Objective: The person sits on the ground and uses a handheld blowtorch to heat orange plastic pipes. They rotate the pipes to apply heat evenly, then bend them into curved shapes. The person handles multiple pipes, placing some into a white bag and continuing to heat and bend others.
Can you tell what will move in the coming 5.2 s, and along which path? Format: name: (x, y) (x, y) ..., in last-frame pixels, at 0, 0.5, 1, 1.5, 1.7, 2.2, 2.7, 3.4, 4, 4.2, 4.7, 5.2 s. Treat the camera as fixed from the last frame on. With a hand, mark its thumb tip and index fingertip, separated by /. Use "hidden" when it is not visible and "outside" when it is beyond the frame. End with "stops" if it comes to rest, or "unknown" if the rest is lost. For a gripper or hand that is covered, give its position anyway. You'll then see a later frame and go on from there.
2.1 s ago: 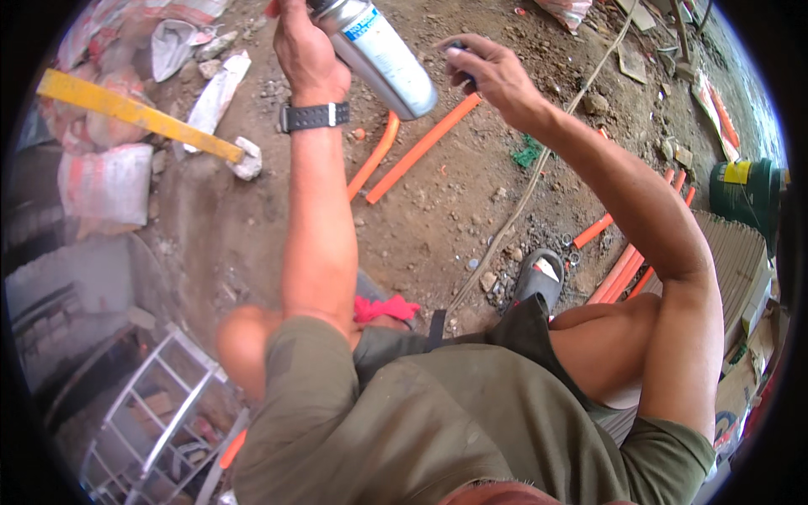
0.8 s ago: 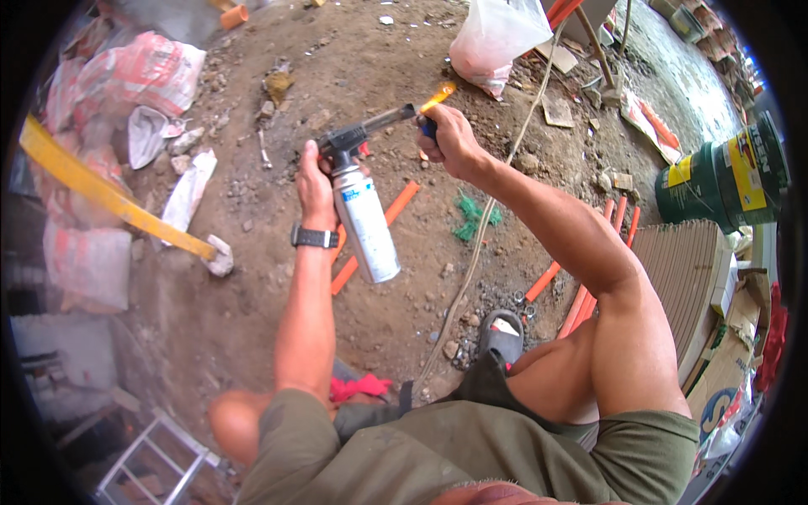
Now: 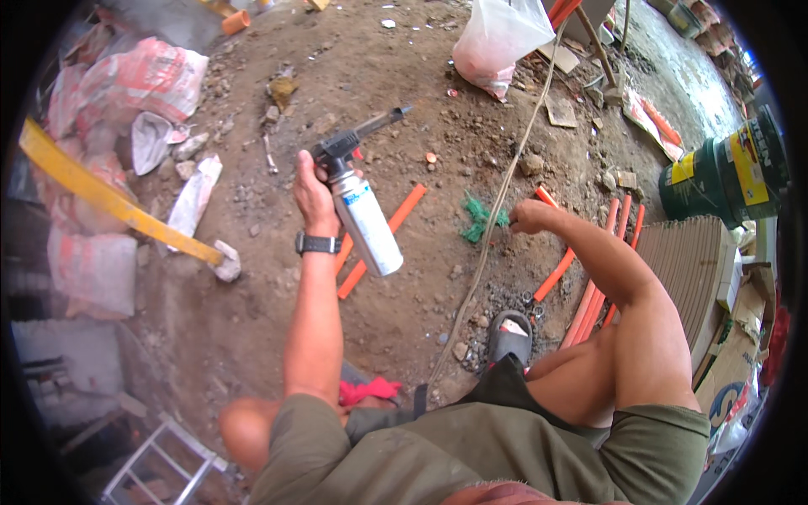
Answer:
blowtorch with gas canister: (356, 202) (370, 194) (384, 182) (394, 176) (388, 152) (474, 182) (503, 202) (486, 217) (488, 194) (473, 211) (485, 189) (468, 218)
short orange plastic pipe: (389, 229) (389, 229) (389, 229) (389, 229) (389, 229) (388, 228) (356, 199) (355, 168) (368, 165) (373, 168) (377, 166) (383, 164)
left hand: (298, 152)/(337, 154) (310, 148)/(350, 152) (326, 154)/(353, 151) (403, 182)/(377, 159) (417, 164)/(374, 142) (393, 235)/(376, 223) (336, 236)/(330, 225) (349, 215)/(355, 207) (363, 223)/(360, 221) (363, 224)/(362, 220) (367, 228)/(366, 220) (373, 220)/(368, 223)
right hand: (513, 231)/(516, 227) (525, 237)/(528, 231) (386, 217)/(390, 176) (415, 205)/(387, 159) (387, 187)/(395, 112) (453, 173)/(445, 154) (474, 183)/(468, 153) (465, 235)/(449, 191) (464, 216)/(454, 179) (459, 229)/(443, 192) (464, 210)/(452, 172) (458, 223)/(440, 185)

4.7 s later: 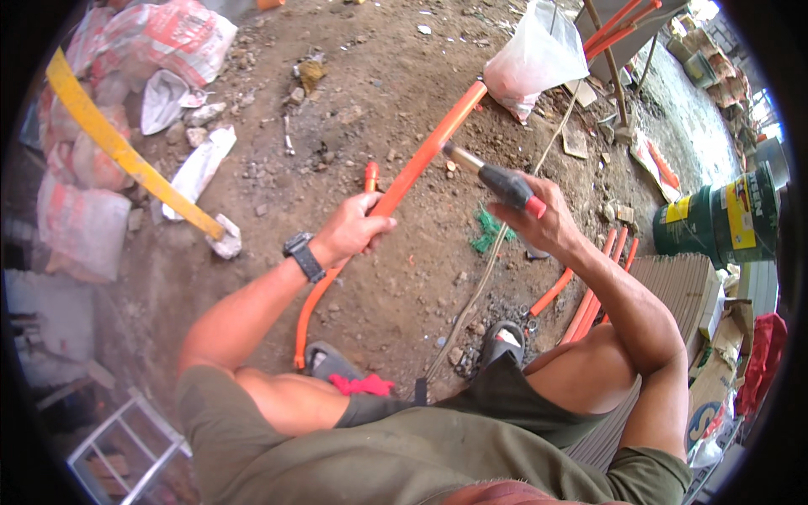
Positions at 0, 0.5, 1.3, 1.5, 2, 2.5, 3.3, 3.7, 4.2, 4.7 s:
blowtorch with gas canister: (515, 202) (499, 225) (527, 198) (512, 211) (528, 195) (501, 213) (507, 201) (522, 194) (516, 200) (505, 203)
short orange plastic pipe: (417, 164) (423, 161) (422, 151) (425, 149) (421, 151) (416, 150) (404, 156) stops
left hand: (394, 223)/(391, 215) (401, 216)/(394, 218) (380, 189)/(399, 216) (378, 186)/(399, 214) (376, 189)/(393, 215) (390, 195)/(385, 210) (401, 208)/(390, 205) (399, 212)/(392, 210) (393, 213)/(384, 209) (396, 213)/(386, 199)
right hand: (494, 218)/(487, 182) (488, 229)/(477, 191) (503, 207)/(499, 173) (498, 225)/(486, 186) (504, 203)/(500, 169) (488, 226)/(477, 186) (486, 213)/(478, 178) (498, 200)/(493, 168) (498, 208)/(491, 173) (481, 219)/(470, 176)

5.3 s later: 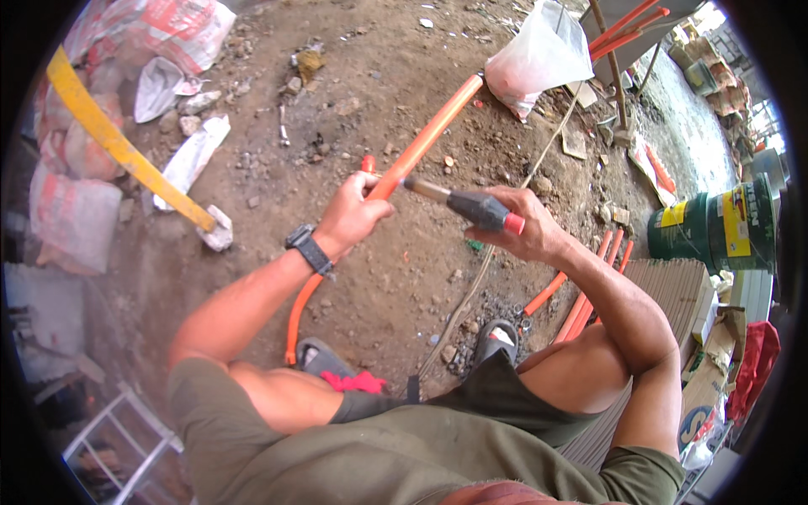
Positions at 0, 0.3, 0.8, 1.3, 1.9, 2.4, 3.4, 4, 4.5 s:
blowtorch with gas canister: (485, 216) (488, 214) (515, 192) (494, 208) (515, 193) (508, 203) (501, 210) (487, 216) (527, 190)
left hand: (389, 208)/(383, 191) (388, 208)/(380, 191) (388, 199)/(389, 196) (387, 193)/(397, 196) (387, 195)/(397, 200) (388, 189)/(399, 196) (397, 197)/(397, 197) (398, 200)/(389, 185) (385, 202)/(379, 185)
right hand: (475, 231)/(461, 189) (477, 232)/(463, 194) (489, 203)/(485, 167) (478, 225)/(466, 183) (495, 202)/(488, 168) (487, 218)/(477, 178) (483, 227)/(472, 187) (477, 228)/(465, 187) (501, 187)/(500, 157)

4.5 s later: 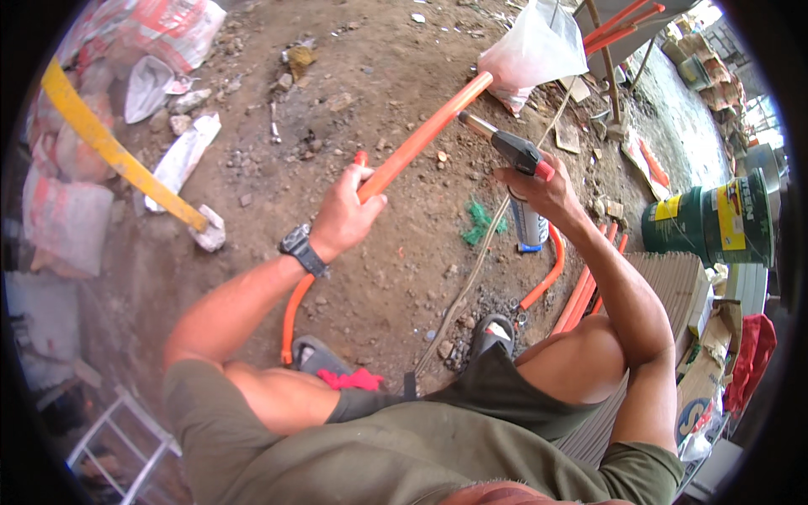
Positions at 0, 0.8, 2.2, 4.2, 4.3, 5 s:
blowtorch with gas canister: (524, 186) (515, 191) (524, 186) (501, 195) (509, 189) (507, 203)
short orange plastic pipe: (412, 146) (405, 150) (403, 149) (406, 144) (405, 144) (367, 169)
left hand: (380, 198)/(373, 181) (369, 193)/(363, 174) (371, 195)/(363, 178) (378, 182)/(384, 193) (377, 183)/(384, 193) (339, 194)/(341, 169)
right hand: (498, 182)/(496, 152) (488, 190)/(485, 161) (501, 174)/(501, 150) (483, 203)/(475, 165) (487, 195)/(482, 160) (486, 201)/(481, 174)

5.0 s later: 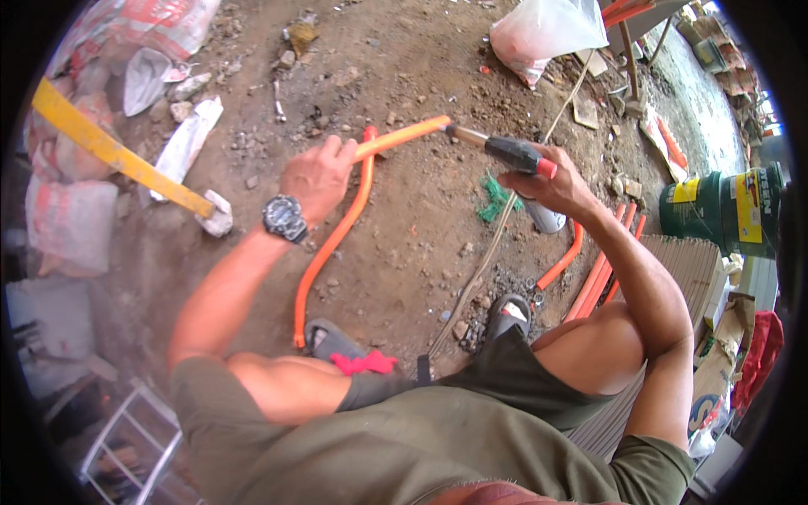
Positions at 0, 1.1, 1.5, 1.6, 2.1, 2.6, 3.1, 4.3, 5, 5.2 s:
blowtorch with gas canister: (526, 181) (487, 212) (492, 207) (495, 196) (490, 200) (487, 200) (497, 192) (490, 197) (490, 184) (504, 164)
short orange plastic pipe: (376, 145) (389, 176) (392, 171) (393, 171) (391, 172) (390, 169) (396, 179) (396, 182) (397, 178) (364, 165)
left hand: (348, 172)/(348, 146) (368, 205)/(367, 200) (367, 206)/(365, 202) (367, 206)/(366, 203) (368, 207)/(364, 205) (373, 203)/(371, 201) (385, 221)/(383, 220) (387, 229)/(385, 226) (380, 223)/(380, 221) (341, 190)/(338, 180)
right hand: (505, 178)/(499, 149) (460, 196)/(456, 181) (461, 190)/(455, 180) (465, 174)/(464, 167) (457, 181)/(454, 176) (457, 180)/(455, 173) (460, 179)/(458, 171) (456, 178)/(455, 171) (455, 160)/(458, 155) (475, 135)/(479, 130)

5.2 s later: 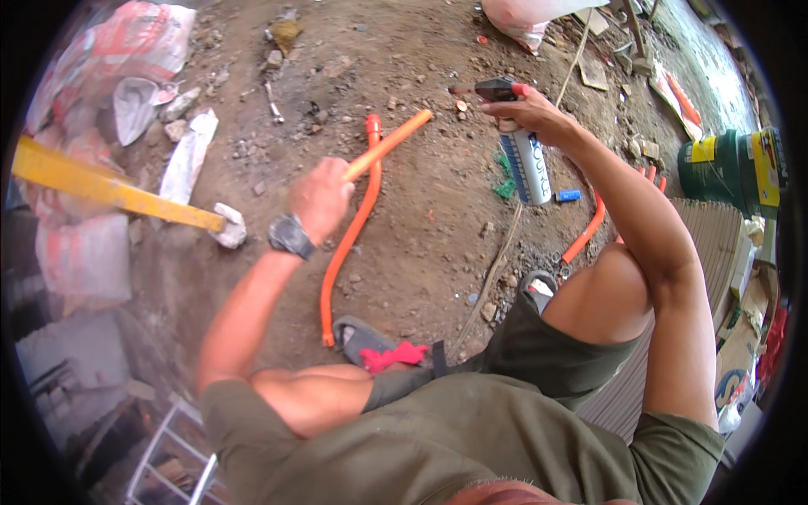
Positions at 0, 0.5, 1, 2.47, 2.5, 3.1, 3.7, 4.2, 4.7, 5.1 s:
blowtorch with gas canister: (516, 139) (525, 160) (513, 172) (538, 159) (536, 162) (548, 156) (534, 161) (538, 156) (520, 168) (518, 173)
short orange plastic pipe: (370, 157) (368, 152) (398, 166) (402, 127) (403, 127) (410, 123) (402, 124) (404, 121) (403, 122) (396, 122)
left hand: (350, 186)/(345, 176) (341, 179)/(347, 161) (380, 205)/(383, 191) (374, 167)/(371, 164) (375, 169)/(371, 164) (380, 171)/(374, 160) (372, 172)/(367, 160) (374, 171)/(372, 163) (382, 167)/(374, 159) (390, 165)/(378, 152)
right hand: (482, 111)/(485, 105) (489, 137)/(490, 133) (476, 156)/(474, 150) (498, 142)/(496, 129) (495, 146)/(494, 132) (509, 135)/(507, 121) (503, 138)/(506, 130) (500, 133)/(504, 125) (490, 149)/(486, 136) (481, 168)/(475, 143)

